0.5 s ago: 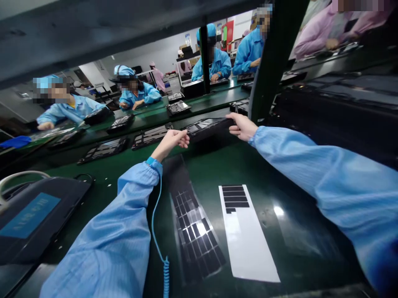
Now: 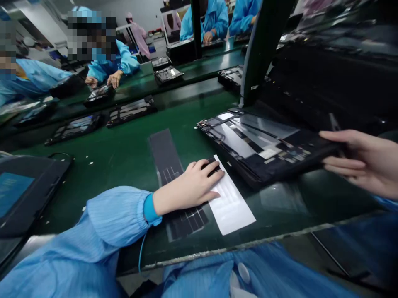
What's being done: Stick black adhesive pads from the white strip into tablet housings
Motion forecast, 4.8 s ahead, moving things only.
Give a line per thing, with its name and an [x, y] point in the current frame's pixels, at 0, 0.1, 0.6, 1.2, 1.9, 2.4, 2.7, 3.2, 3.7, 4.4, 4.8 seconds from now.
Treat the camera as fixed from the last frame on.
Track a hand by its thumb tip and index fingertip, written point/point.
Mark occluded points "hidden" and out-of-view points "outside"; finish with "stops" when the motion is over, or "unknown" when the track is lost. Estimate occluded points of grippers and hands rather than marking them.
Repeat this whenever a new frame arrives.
black tweezers: [336, 129] [353, 144] [236, 159] [220, 158] [257, 140] [265, 149] [246, 130] [194, 175] [202, 156] [231, 130] [231, 130]
open black tablet housing: [261, 145] [269, 154] [250, 157] stops
left hand: [220, 193]/[225, 172] [214, 188]/[222, 172] [208, 174]/[219, 170] [209, 172]/[220, 168] [216, 164]/[221, 163] [218, 170]/[227, 174] [202, 161]/[207, 162] [187, 192]/[186, 174] unknown
right hand: [318, 139]/[341, 150] [329, 150]/[352, 162] [221, 166]/[222, 169] [212, 168]/[218, 168] [236, 147]/[244, 153] [239, 152]/[247, 157] [218, 143]/[220, 142] [183, 192]/[190, 192] [189, 166]/[197, 166] [219, 133]/[229, 139] [222, 132]/[230, 139]

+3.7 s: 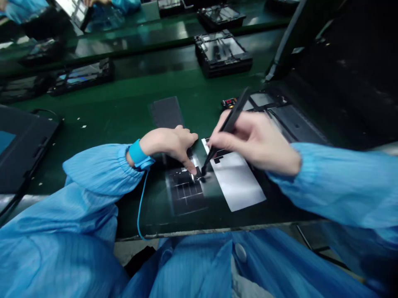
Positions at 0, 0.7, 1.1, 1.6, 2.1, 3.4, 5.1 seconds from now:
black tweezers: [226, 129] [259, 103] [259, 103] [262, 100] [264, 98] [301, 100] outside
open black tablet housing: [277, 128] [277, 128] [277, 128] [277, 128] [277, 128] [117, 29] [80, 54]
open black tablet housing: [223, 52] [223, 52] [223, 52] [223, 52] [223, 52] [223, 52] [298, 141]
right hand: [208, 140]/[216, 142] [244, 104]/[253, 115] [246, 105]/[255, 115] [250, 101]/[255, 111] [250, 100]/[257, 111] [288, 84]/[297, 100] [372, 152]/[365, 149]

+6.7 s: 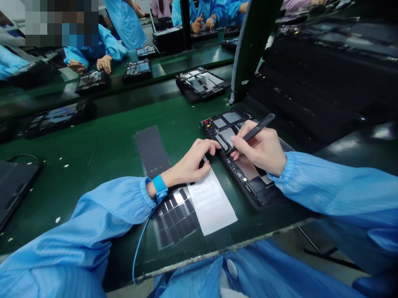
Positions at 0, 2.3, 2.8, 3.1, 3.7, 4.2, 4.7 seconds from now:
black tweezers: [251, 135] [166, 157] [164, 142] [236, 122] [220, 123] [218, 124] [222, 121]
left hand: [205, 164]/[215, 159] [160, 176]/[162, 169] [159, 176]/[158, 170] [178, 153]/[174, 156] [215, 173]/[213, 169] [214, 173]/[217, 176] [214, 172]/[220, 174]
right hand: [230, 141]/[240, 145] [152, 167]/[161, 168] [152, 150]/[165, 154] [222, 124]/[228, 130] [212, 131]/[220, 134] [211, 130]/[217, 134] [213, 123]/[218, 129]

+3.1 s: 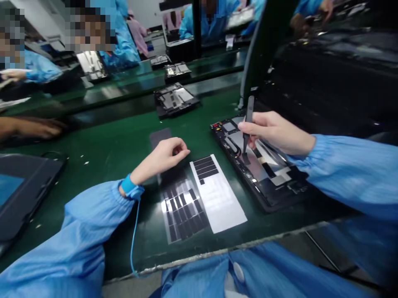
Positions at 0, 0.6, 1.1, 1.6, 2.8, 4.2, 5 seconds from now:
black tweezers: [248, 124] [230, 126] [229, 126] [232, 123] hidden [246, 127] [255, 97]
open black tablet housing: [261, 161] [261, 161] [261, 161] [261, 161] [271, 160] [167, 98] [167, 98]
open black tablet housing: [176, 99] [176, 99] [176, 99] [176, 99] [176, 99] [125, 114] [147, 84]
left hand: [190, 153]/[186, 156] [226, 174]/[224, 169] [225, 173]/[228, 176] [224, 173]/[230, 174] [240, 142]/[220, 157] [107, 122]/[106, 124] [121, 94]/[120, 93]
right hand: [233, 126]/[239, 132] [223, 133]/[230, 137] [222, 132]/[227, 136] [224, 126]/[229, 131] [259, 121]/[277, 124] [238, 131]/[243, 140] [238, 94]/[235, 109]

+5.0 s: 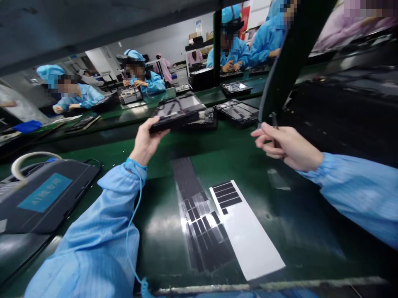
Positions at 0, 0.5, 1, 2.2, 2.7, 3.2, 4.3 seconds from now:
black tweezers: [275, 127] [348, 160] [395, 167] [291, 164] [284, 171] [275, 170] [267, 150]
open black tablet housing: [177, 112] [279, 166] [281, 190] stops
left hand: [157, 119]/[156, 118] [264, 194]/[255, 177] [227, 203]/[227, 196] [238, 183]/[239, 180] [240, 192]/[249, 189] [226, 184]/[237, 183] [218, 188]/[210, 185]
right hand: [259, 124]/[255, 136] [313, 156]/[313, 167] [344, 156]/[323, 171] [264, 162]/[278, 172] [261, 172]/[272, 181] [241, 188]/[243, 187] [249, 158]/[255, 163]

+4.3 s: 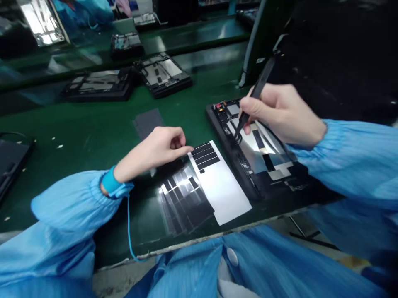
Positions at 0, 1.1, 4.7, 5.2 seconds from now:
black tweezers: [254, 96] [242, 106] [246, 115] [281, 74]
open black tablet housing: [163, 74] [163, 74] [98, 80] [128, 37]
left hand: [194, 152]/[185, 150] [222, 159]/[222, 164] [87, 79]/[86, 85] [94, 50]/[98, 47]
right hand: [232, 109]/[236, 118] [231, 109]/[236, 117] [238, 114]/[241, 130] [260, 81]/[263, 95]

